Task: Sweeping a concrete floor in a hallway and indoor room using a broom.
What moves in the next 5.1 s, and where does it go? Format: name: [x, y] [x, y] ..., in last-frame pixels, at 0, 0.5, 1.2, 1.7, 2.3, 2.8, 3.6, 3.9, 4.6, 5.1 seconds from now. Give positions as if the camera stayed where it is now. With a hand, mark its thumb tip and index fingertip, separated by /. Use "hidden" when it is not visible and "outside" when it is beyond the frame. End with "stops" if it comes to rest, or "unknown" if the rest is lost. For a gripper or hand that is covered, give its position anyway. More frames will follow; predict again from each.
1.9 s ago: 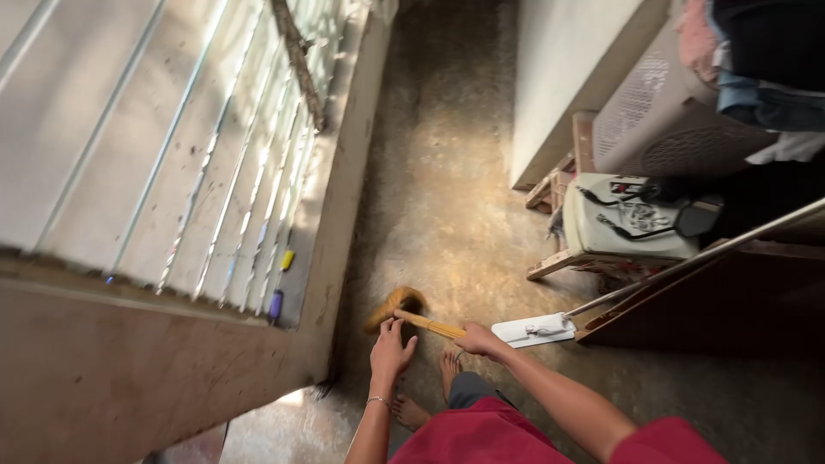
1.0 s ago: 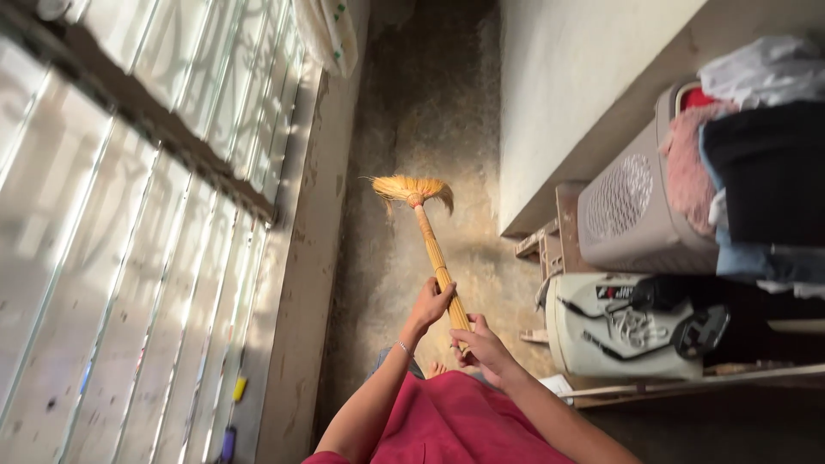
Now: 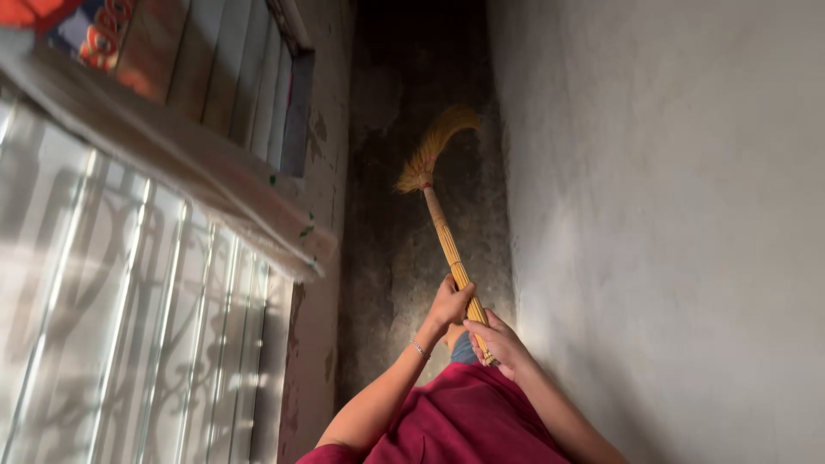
yellow grass broom: [436, 213] [433, 62] outside outside outside outside outside outside outside outside
left hand: [474, 285]/[468, 287] [472, 126]/[466, 126] outside outside outside outside outside outside outside outside
right hand: [468, 324]/[469, 324] [466, 144]/[465, 147] outside outside outside outside outside outside outside outside

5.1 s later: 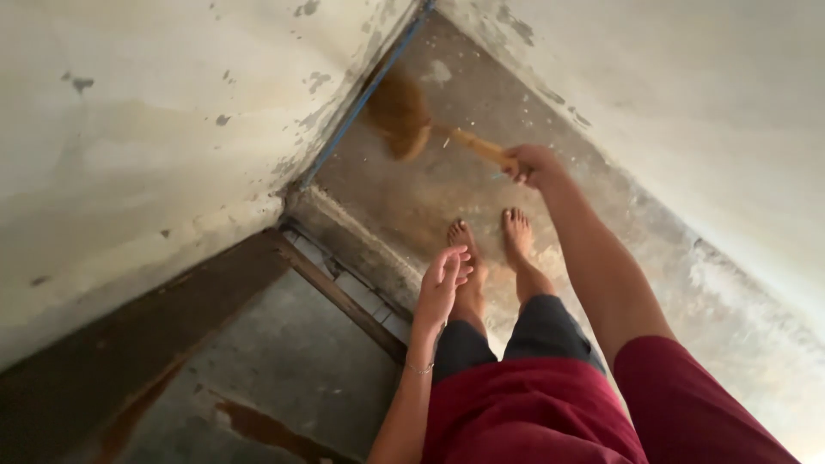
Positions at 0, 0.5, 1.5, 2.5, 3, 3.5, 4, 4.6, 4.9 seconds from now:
yellow grass broom: [443, 131] [490, 142] [391, 181] [573, 235] [464, 235] [431, 167] [554, 215] [517, 204] [449, 216]
left hand: [454, 258]/[466, 250] [454, 253]/[466, 247] [452, 270]/[462, 264] [591, 216]/[581, 197] [444, 264]/[439, 259] [388, 266]/[389, 261] [421, 262]/[420, 255] [444, 269]/[439, 263] [442, 263]/[438, 255]
right hand: [505, 153]/[503, 164] [551, 217]/[546, 209] [426, 203]/[420, 204] [586, 327]/[585, 312] [488, 305]/[487, 297] [467, 179]/[461, 187] [567, 287]/[559, 286] [515, 306]/[516, 289] [490, 296]/[485, 278]

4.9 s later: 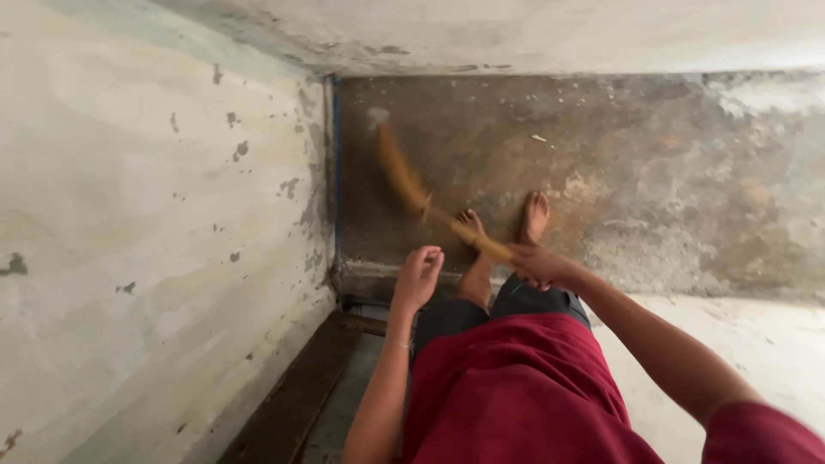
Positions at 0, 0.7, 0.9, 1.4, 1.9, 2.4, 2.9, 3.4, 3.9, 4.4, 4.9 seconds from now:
yellow grass broom: [440, 217] [407, 109] [452, 124] [391, 161] [573, 176] [598, 187] [561, 178] [403, 272] [412, 121] [396, 154] [518, 153]
left hand: [440, 255]/[440, 251] [424, 288]/[423, 288] [425, 276]/[424, 273] [427, 279]/[425, 277] [430, 276]/[428, 273] [457, 262]/[455, 261] [456, 262]/[453, 261] [447, 279]/[445, 278] [429, 288]/[426, 287] [439, 281]/[435, 279] [435, 277]/[432, 276]
right hand: [514, 256]/[504, 244] [462, 127]/[463, 130] [511, 160]/[508, 170] [442, 173]/[440, 182] [626, 229]/[618, 233] [634, 271]/[632, 257] [590, 281]/[593, 266] [471, 273]/[475, 272] [472, 149]/[469, 157] [449, 173]/[447, 184] [579, 219]/[569, 222]

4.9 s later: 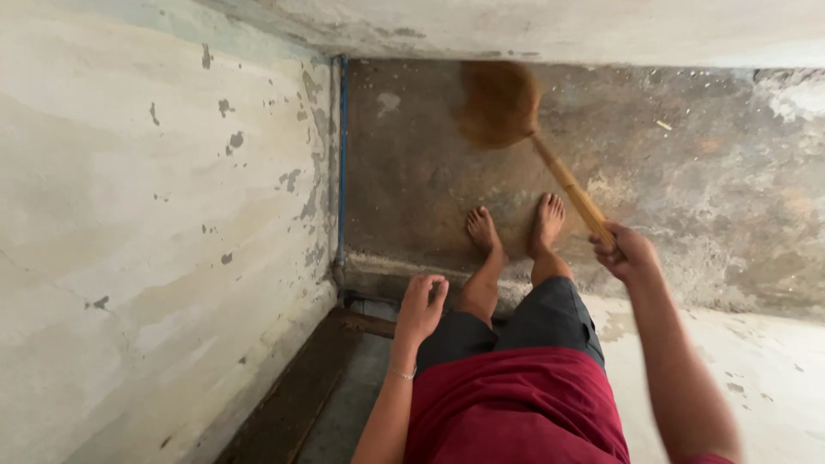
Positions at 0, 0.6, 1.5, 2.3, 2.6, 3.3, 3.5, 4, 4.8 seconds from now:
yellow grass broom: [541, 147] [409, 174] [401, 171] [398, 154] [428, 115] [709, 171] [724, 188] [505, 178] [769, 211]
left hand: [444, 282]/[441, 279] [447, 283]/[442, 282] [460, 282]/[454, 280] [457, 283]/[452, 282] [442, 290]/[436, 288] [502, 231]/[492, 211] [524, 222]/[514, 205] [479, 263]/[468, 253] [589, 254]/[578, 243]
right hand: [605, 223]/[593, 226] [475, 191]/[472, 201] [500, 204]/[495, 211] [468, 192]/[464, 202] [506, 171]/[497, 177] [735, 262]/[723, 258] [744, 299]/[732, 287] [543, 244]/[529, 251] [755, 299]/[747, 290]

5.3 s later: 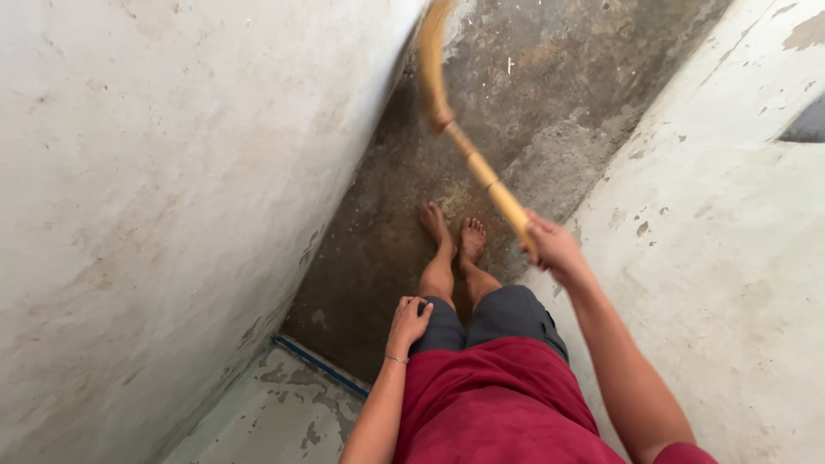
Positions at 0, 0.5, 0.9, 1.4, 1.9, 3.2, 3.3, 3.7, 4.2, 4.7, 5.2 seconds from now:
yellow grass broom: [455, 134] [426, 178] [435, 168] [449, 168] [477, 128] outside outside [493, 60] outside outside outside
left hand: [431, 304]/[424, 301] [433, 288]/[427, 285] [430, 294]/[423, 292] [432, 295]/[426, 294] [426, 288]/[421, 290] [504, 181]/[497, 182] [495, 178]/[488, 180] [473, 184]/[463, 189] [490, 139]/[483, 146] [486, 67]/[476, 79] outside/[537, 1]
right hand: [531, 223]/[526, 209] [483, 232]/[476, 227] [498, 224]/[492, 220] [513, 216]/[503, 213] [537, 221]/[534, 205] [763, 9]/outside [714, 56]/[741, 27] [577, 129]/[566, 118] outside outside outside

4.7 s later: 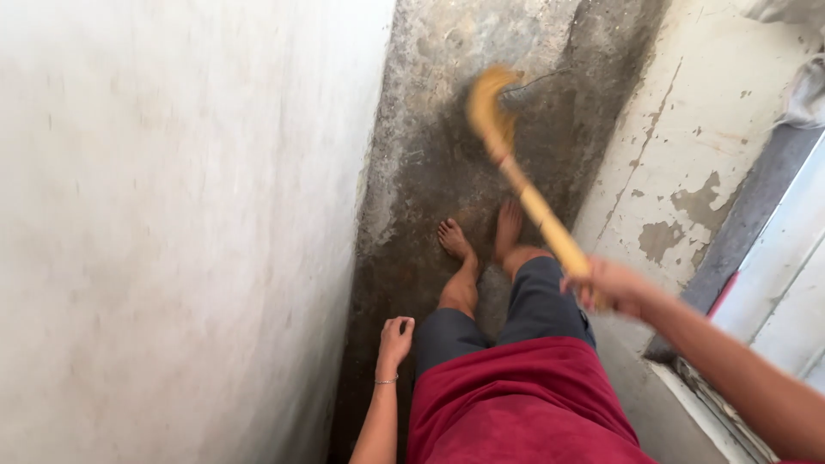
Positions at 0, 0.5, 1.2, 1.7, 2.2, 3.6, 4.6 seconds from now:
yellow grass broom: [512, 171] [491, 160] outside [606, 130] outside outside outside
left hand: [412, 317]/[409, 317] [438, 267]/[433, 268] outside outside outside outside outside
right hand: [567, 279]/[568, 275] [553, 196]/[547, 201] outside [652, 226]/[654, 232] outside outside outside

